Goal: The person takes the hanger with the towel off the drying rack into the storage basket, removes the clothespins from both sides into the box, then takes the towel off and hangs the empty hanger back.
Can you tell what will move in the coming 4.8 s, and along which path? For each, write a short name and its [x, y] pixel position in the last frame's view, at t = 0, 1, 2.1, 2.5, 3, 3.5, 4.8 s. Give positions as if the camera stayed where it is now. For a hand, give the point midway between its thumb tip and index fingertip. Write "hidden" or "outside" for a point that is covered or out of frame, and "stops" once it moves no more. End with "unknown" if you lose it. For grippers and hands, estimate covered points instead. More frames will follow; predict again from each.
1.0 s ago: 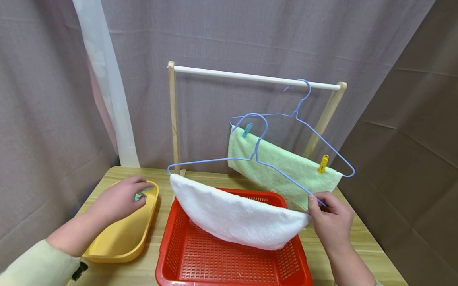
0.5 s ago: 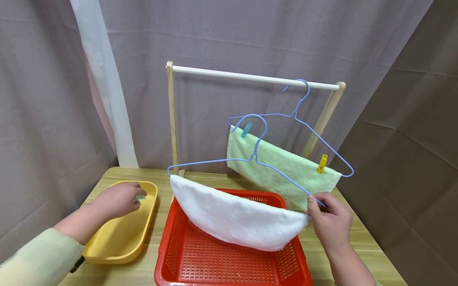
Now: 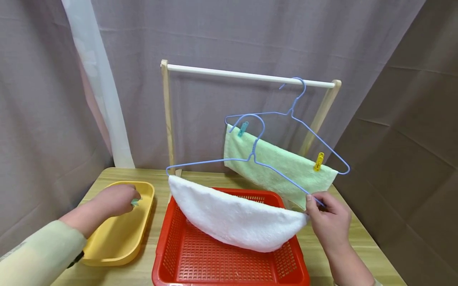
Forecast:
teal clothespin: [134, 203] hidden [134, 209] [123, 212] stops
left hand: [143, 204] [140, 209] [140, 208] [139, 204] [146, 202] [159, 196] [179, 184]

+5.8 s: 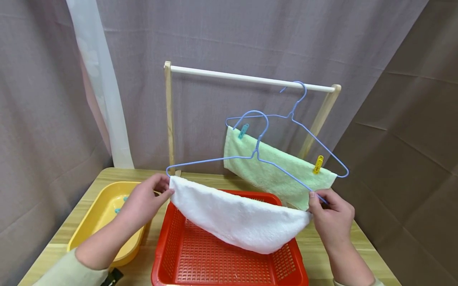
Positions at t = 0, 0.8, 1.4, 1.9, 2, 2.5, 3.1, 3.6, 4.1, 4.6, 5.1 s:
blue wire hanger: [256, 156] [258, 154] [258, 155] [258, 155] [258, 154] [259, 153] [259, 152] [261, 150] [263, 148] [256, 151] [255, 152]
left hand: [181, 187] [188, 192] [190, 198] [193, 202] [193, 203] [195, 208] [196, 211] [195, 215] [191, 214] [189, 211] [188, 192]

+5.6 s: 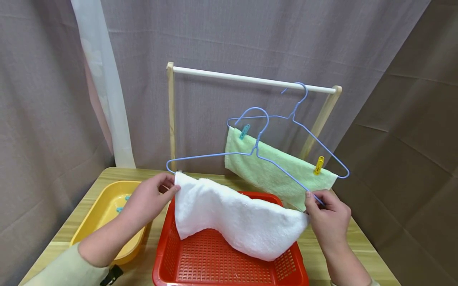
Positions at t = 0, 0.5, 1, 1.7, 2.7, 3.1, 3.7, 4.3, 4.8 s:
left hand: [187, 185] [188, 188] [188, 192] [190, 199] [193, 206] [193, 209] [193, 213] [190, 217] [187, 216]

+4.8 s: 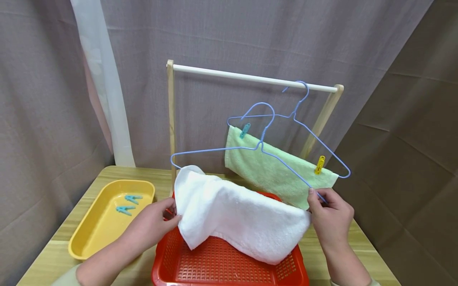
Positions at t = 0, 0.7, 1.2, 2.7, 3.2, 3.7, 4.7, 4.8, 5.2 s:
left hand: [188, 217] [189, 212] [187, 192] [184, 190] [186, 193] [188, 199] [191, 209] [192, 210] [189, 214]

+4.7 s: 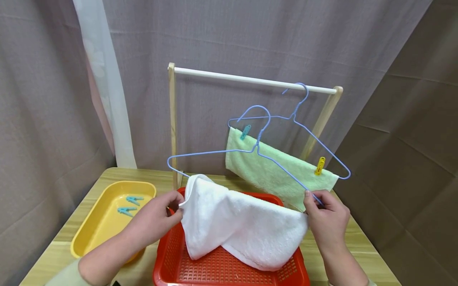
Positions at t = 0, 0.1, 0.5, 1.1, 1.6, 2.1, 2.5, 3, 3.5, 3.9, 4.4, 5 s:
left hand: [192, 209] [192, 211] [190, 214] [187, 215] [186, 215] [181, 207] [181, 199] [194, 195] [201, 191] [199, 192] [199, 199] [201, 208]

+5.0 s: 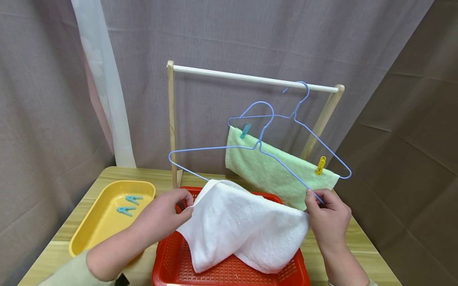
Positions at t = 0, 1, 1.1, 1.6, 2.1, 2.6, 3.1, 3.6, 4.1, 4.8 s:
left hand: [200, 208] [202, 223] [202, 224] [201, 223] [209, 211] [215, 201] [210, 201] [208, 204] [208, 207] [207, 211]

